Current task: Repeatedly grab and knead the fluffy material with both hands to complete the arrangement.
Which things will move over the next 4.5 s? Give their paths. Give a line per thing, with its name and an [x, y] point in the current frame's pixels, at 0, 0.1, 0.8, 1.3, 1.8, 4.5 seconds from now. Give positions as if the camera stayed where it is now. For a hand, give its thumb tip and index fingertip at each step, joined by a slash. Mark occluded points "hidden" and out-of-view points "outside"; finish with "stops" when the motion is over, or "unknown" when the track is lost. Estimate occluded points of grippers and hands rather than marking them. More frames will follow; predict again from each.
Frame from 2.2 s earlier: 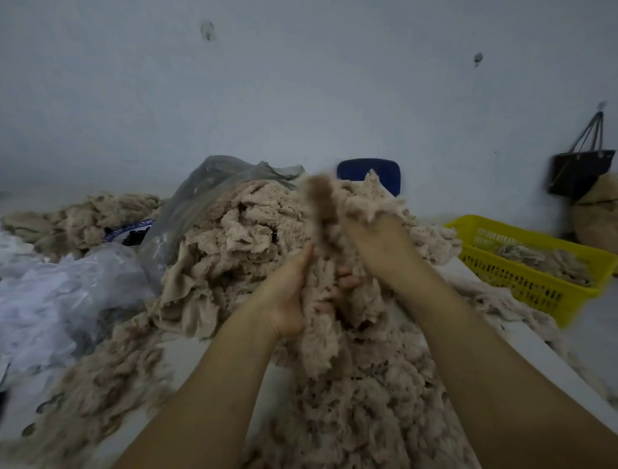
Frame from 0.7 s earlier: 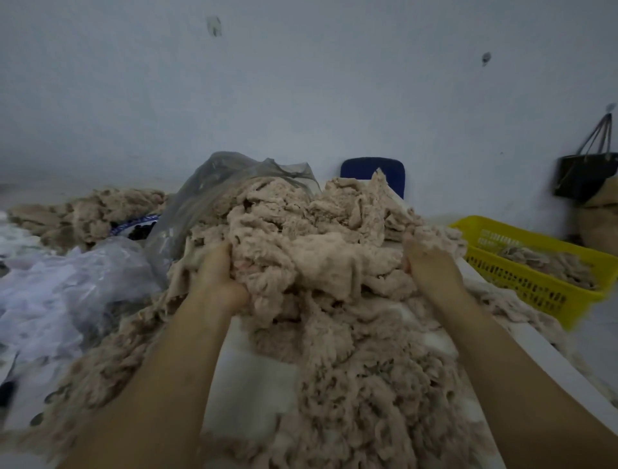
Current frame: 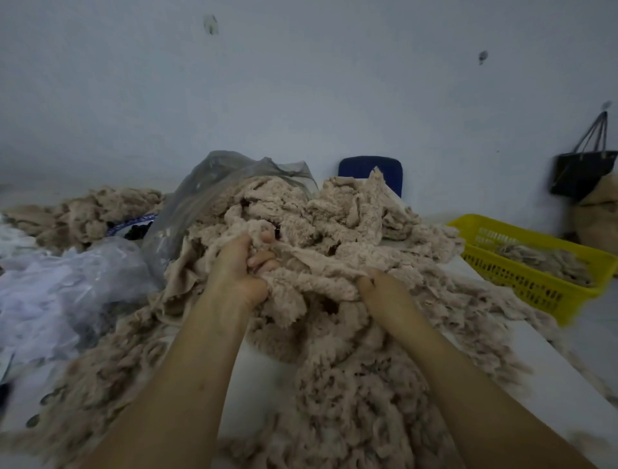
bunch of beige fluffy fabric: [304, 278] [308, 276] [284, 265] [278, 271] [322, 283] hidden
left hand: [258, 233]/[262, 234] [254, 231]/[257, 233] [273, 211]/[270, 206] [220, 210]/[213, 216] [310, 241]/[321, 263] unknown
right hand: [361, 275]/[364, 290] [375, 271]/[378, 289] [294, 275]/[290, 269] [441, 295]/[437, 292] [357, 212]/[340, 211] unknown

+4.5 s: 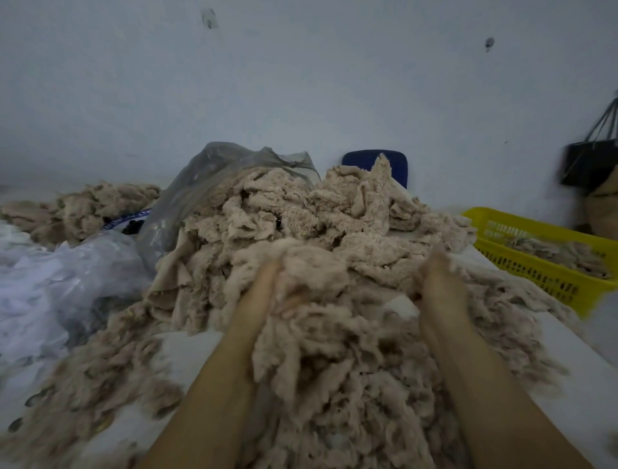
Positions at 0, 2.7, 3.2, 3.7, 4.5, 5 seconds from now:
bunch of beige fluffy fabric: hidden [304, 291] [302, 298] [299, 307] [341, 280] [350, 292]

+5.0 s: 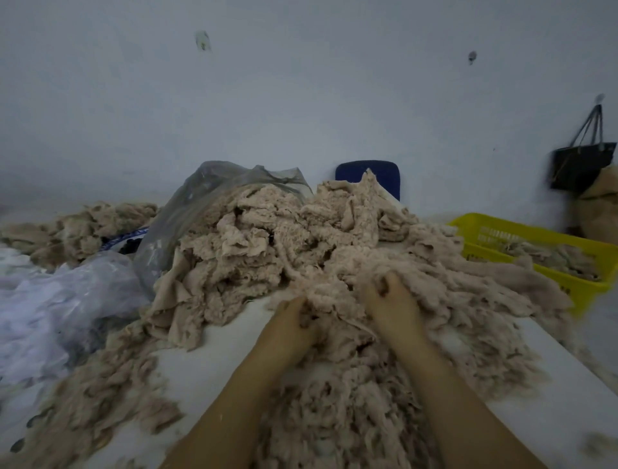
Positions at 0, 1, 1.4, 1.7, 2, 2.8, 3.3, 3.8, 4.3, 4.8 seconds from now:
bunch of beige fluffy fabric: [340, 305] [320, 308] [356, 302] [320, 316] [338, 321] [347, 299] [318, 310] [315, 291] [341, 304] [328, 320]
left hand: [317, 318]/[318, 309] [277, 263]/[286, 278] [319, 315]/[316, 308] [294, 279]/[304, 282] [321, 298]/[314, 317] [324, 279]/[340, 288] [281, 270]/[309, 278] [306, 286]/[318, 289] [322, 312]/[319, 301] [330, 326]/[343, 316]
right hand: [361, 279]/[370, 292] [343, 284]/[348, 306] [377, 257]/[361, 256] [305, 301]/[300, 310] [351, 292]/[346, 295] [357, 258]/[335, 252] [345, 286]/[339, 297] [316, 330]/[317, 344] [368, 257]/[357, 286] [325, 281]/[335, 302]

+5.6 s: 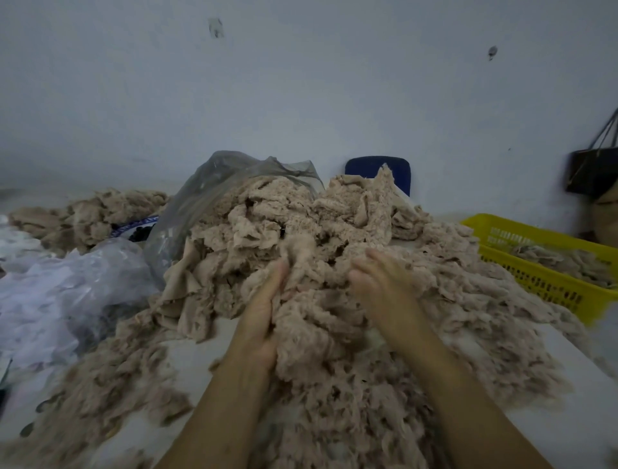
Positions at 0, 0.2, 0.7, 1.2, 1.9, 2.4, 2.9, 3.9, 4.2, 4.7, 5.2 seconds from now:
bunch of beige fluffy fabric: [309, 309] [301, 316] [296, 310] [240, 321] [336, 296] [324, 295] [325, 291] [264, 295] [288, 282] [259, 275] [353, 259]
left hand: [294, 260]/[322, 266] [283, 272]/[275, 286] [226, 274]/[220, 288] [211, 301]/[211, 296] [336, 270]/[352, 295] [313, 304]/[322, 293] [300, 277]/[295, 273] [248, 239]/[289, 244] [275, 216]/[305, 239] [256, 215]/[289, 219] [397, 265]/[388, 269]
right hand: [346, 272]/[339, 264] [312, 333]/[307, 320] [415, 280]/[407, 269] [454, 291]/[430, 279] [350, 266]/[334, 260] [436, 258]/[420, 278] [357, 279]/[350, 274] [366, 275]/[364, 305] [305, 299]/[301, 278] [368, 308]/[383, 328] [348, 296]/[333, 293]

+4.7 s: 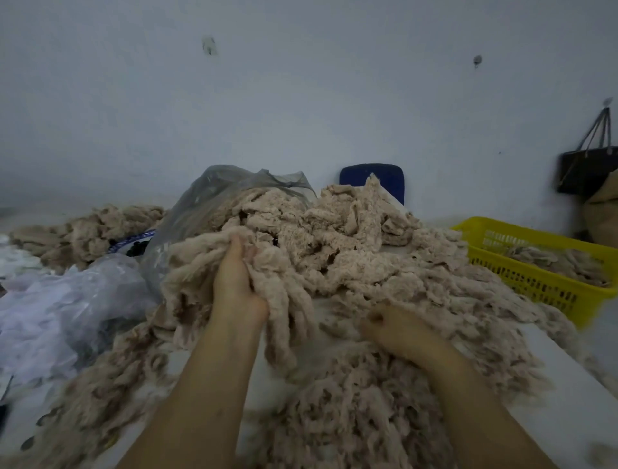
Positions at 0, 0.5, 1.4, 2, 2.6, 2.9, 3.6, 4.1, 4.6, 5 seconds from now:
bunch of beige fluffy fabric: [251, 285] [340, 268] [369, 285] [382, 285] [306, 277] [330, 278] [322, 314] [324, 302] [285, 315] [321, 294]
left hand: [247, 229]/[278, 231] [380, 272]/[373, 276] [364, 300]/[360, 278] [360, 283]/[352, 282] [280, 246]/[281, 238] [327, 249]/[348, 270] [304, 290]/[321, 287] [304, 282]/[338, 295] [247, 271]/[257, 270] [305, 280]/[321, 296]
right hand: [358, 314]/[373, 333] [336, 303]/[322, 301] [366, 283]/[369, 300] [418, 272]/[416, 286] [395, 273]/[388, 272] [335, 291]/[331, 296] [341, 310]/[360, 300] [300, 318]/[301, 331] [386, 261]/[374, 272] [314, 302]/[303, 296]

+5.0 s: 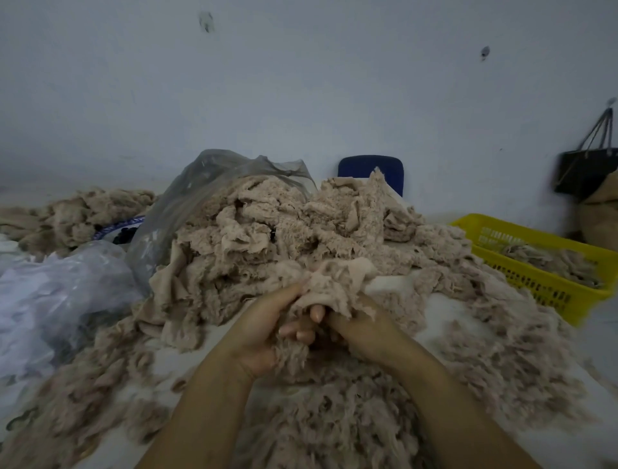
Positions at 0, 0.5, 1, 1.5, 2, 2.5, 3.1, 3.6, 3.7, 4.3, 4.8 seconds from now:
bunch of beige fluffy fabric: [323, 295] [329, 299] [298, 317] [326, 296] [292, 321] [289, 304] [293, 309] [302, 312] [300, 310] [325, 260] [332, 309]
left hand: [307, 279]/[324, 297] [360, 301]/[359, 291] [276, 264]/[306, 287] [358, 311]/[356, 313] [268, 257]/[281, 272] [249, 252]/[256, 259] [253, 255]/[263, 261] [246, 250]/[252, 259] [242, 248]/[249, 256] [298, 291]/[300, 292] [328, 315]/[329, 301]
right hand: [315, 303]/[304, 296] [340, 275]/[338, 289] [341, 289]/[354, 314] [321, 285]/[318, 294] [409, 271]/[400, 284] [304, 330]/[298, 319] [279, 346]/[275, 326] [387, 285]/[389, 303] [393, 289]/[388, 297] [331, 289]/[346, 245] [385, 249]/[366, 285]

